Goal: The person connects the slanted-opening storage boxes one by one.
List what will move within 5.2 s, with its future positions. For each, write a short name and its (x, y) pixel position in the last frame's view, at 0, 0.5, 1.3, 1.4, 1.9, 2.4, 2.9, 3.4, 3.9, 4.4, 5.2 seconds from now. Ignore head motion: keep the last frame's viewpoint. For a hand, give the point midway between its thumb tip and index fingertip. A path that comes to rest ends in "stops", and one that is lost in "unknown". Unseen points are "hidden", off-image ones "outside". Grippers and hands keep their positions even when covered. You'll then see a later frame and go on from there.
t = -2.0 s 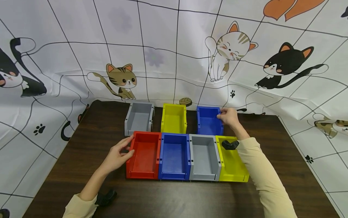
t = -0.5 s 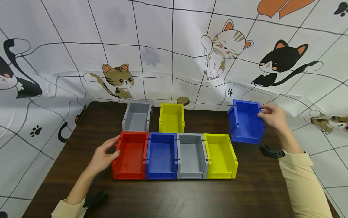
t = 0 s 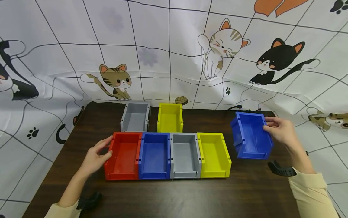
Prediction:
blue storage box: (252, 136) (247, 150) (245, 150) (245, 150) (244, 150) (244, 150) (244, 150) (243, 151) (241, 152) (240, 153) (239, 155)
right hand: (259, 123) (254, 135) (250, 135) (250, 136) (236, 131) (226, 136) (226, 137) unknown

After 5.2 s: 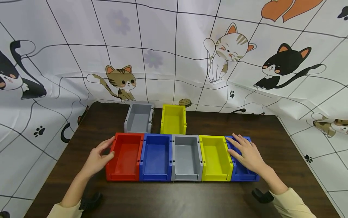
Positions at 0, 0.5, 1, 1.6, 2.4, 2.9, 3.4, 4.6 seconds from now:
yellow storage box: (173, 119) (173, 119) (173, 119) (173, 119) (174, 119) (173, 119) (182, 116) (232, 114)
right hand: (224, 144) (217, 130) (203, 119) (185, 109) (180, 110) (180, 112) (187, 106) (239, 103)

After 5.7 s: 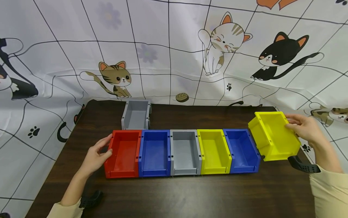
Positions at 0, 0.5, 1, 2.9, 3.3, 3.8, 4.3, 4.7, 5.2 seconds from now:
yellow storage box: (275, 136) (278, 144) hidden (266, 145) (266, 146) (263, 148) (262, 149) stops
connected row of red, blue, gray and yellow boxes: (171, 153) (170, 153) (169, 153) (162, 153) stops
left hand: (111, 142) (111, 142) (109, 142) (102, 142) stops
right hand: (280, 120) (283, 128) unknown

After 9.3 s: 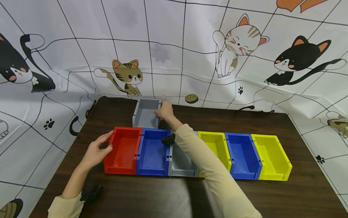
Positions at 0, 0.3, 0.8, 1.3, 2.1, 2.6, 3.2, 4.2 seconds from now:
gray storage box: (146, 113) (152, 110) (166, 104) (184, 107) (232, 116) (259, 125) (293, 134) (306, 152)
right hand: (155, 107) (161, 102) (174, 93) (192, 95) (241, 105) (269, 114) (303, 123) (312, 137)

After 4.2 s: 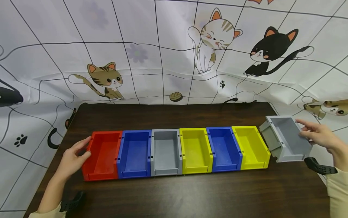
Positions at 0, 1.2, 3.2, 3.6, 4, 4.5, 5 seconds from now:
gray storage box: (286, 139) hidden (282, 141) (281, 141) (281, 142) (280, 144) hidden

